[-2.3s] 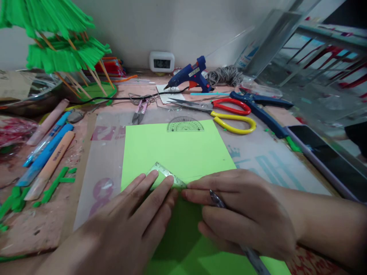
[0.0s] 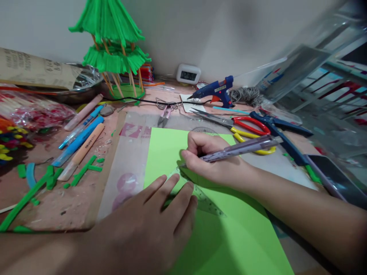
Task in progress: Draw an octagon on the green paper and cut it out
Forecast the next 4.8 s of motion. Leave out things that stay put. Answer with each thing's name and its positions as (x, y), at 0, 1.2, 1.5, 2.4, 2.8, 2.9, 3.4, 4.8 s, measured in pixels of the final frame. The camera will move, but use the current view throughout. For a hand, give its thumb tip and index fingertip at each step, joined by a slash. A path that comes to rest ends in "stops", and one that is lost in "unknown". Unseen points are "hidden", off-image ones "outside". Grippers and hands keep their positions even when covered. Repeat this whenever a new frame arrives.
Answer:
purple pen: hidden (234, 152) (234, 151) (235, 149) (238, 148) (236, 149) (230, 150) (327, 219)
left hand: (182, 223)/(193, 201) (184, 222)/(192, 203) (183, 224)/(192, 204) (184, 222)/(190, 204) (183, 224)/(193, 202) (181, 227)/(193, 202) (168, 222)/(192, 202) (164, 215)/(189, 201)

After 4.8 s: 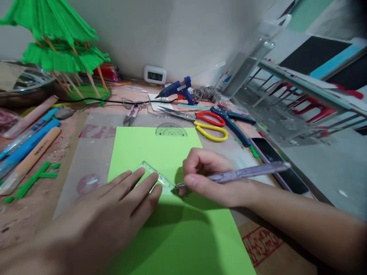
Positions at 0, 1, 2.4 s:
purple pen: (235, 175) (230, 167) (231, 160)
left hand: (131, 207)/(157, 190) (133, 227)/(163, 195) (138, 225)/(166, 199)
right hand: (176, 189)/(190, 178) (171, 180)/(193, 180) (180, 176)/(206, 177)

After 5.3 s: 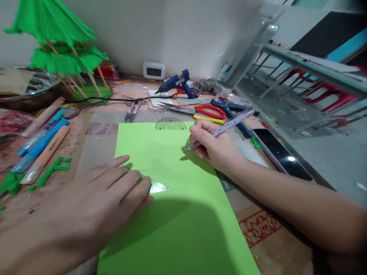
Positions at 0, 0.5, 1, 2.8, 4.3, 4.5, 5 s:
purple pen: (221, 130) (209, 123) (206, 126) (203, 226) (193, 216) (193, 213) (188, 209)
clear triangle ruler: hidden (136, 182) (136, 182) (139, 199) (135, 188) (142, 176) (139, 173)
green paper sheet: (167, 191) (170, 190) (174, 189) (170, 172) stops
right hand: (187, 126)/(197, 140) (182, 122)/(177, 128) (174, 127)/(173, 135) (162, 223)/(159, 210) (163, 199)/(160, 191) (164, 197)/(160, 190) (164, 191)/(162, 193)

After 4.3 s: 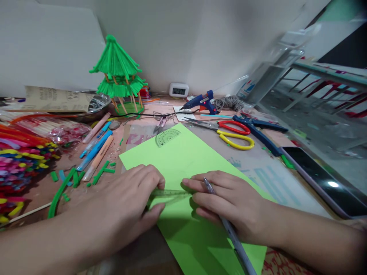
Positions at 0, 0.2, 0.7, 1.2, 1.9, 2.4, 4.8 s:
purple pen: (231, 231) (231, 228) (224, 223) (219, 213) (211, 202) (208, 195) hidden
clear triangle ruler: (164, 196) (171, 185) (168, 182) (174, 184) (175, 182) stops
left hand: (157, 198)/(160, 187) (164, 183)/(167, 174) (174, 218)/(181, 202) (181, 222)/(195, 193) (172, 212)/(176, 189) (172, 211)/(177, 189) (175, 212)/(176, 190)
right hand: (199, 210)/(193, 202) (199, 208)/(194, 201) (200, 202)/(194, 204) (202, 202)/(191, 195) (201, 202)/(185, 189) (200, 201)/(185, 194) unknown

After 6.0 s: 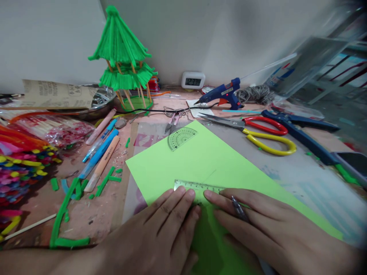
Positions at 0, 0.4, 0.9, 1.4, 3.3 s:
purple pen: (251, 237) (251, 237) (253, 240) (259, 246) (340, 226)
left hand: (197, 246)/(196, 211) (200, 242)/(198, 208) (198, 243)/(197, 208) (194, 243)/(195, 209) (176, 233)/(194, 212)
right hand: (232, 238)/(205, 220) (238, 235)/(209, 219) (238, 232)/(214, 225) (224, 216)/(227, 230) (261, 187)/(259, 198)

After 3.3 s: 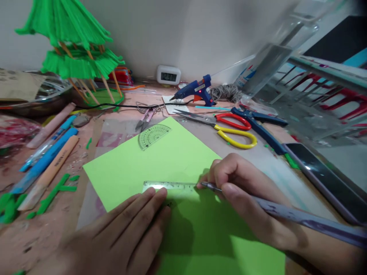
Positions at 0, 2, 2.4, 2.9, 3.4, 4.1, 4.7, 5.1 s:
purple pen: (281, 212) (281, 196) (279, 189) (280, 172) (276, 172) (281, 179) (276, 175) (277, 176)
right hand: (221, 181)/(222, 192) (204, 176)/(208, 180) (204, 172)/(207, 179) (208, 163)/(221, 180) (205, 166)/(224, 181) (206, 169)/(224, 183) (205, 167)/(224, 183) (203, 168)/(222, 182)

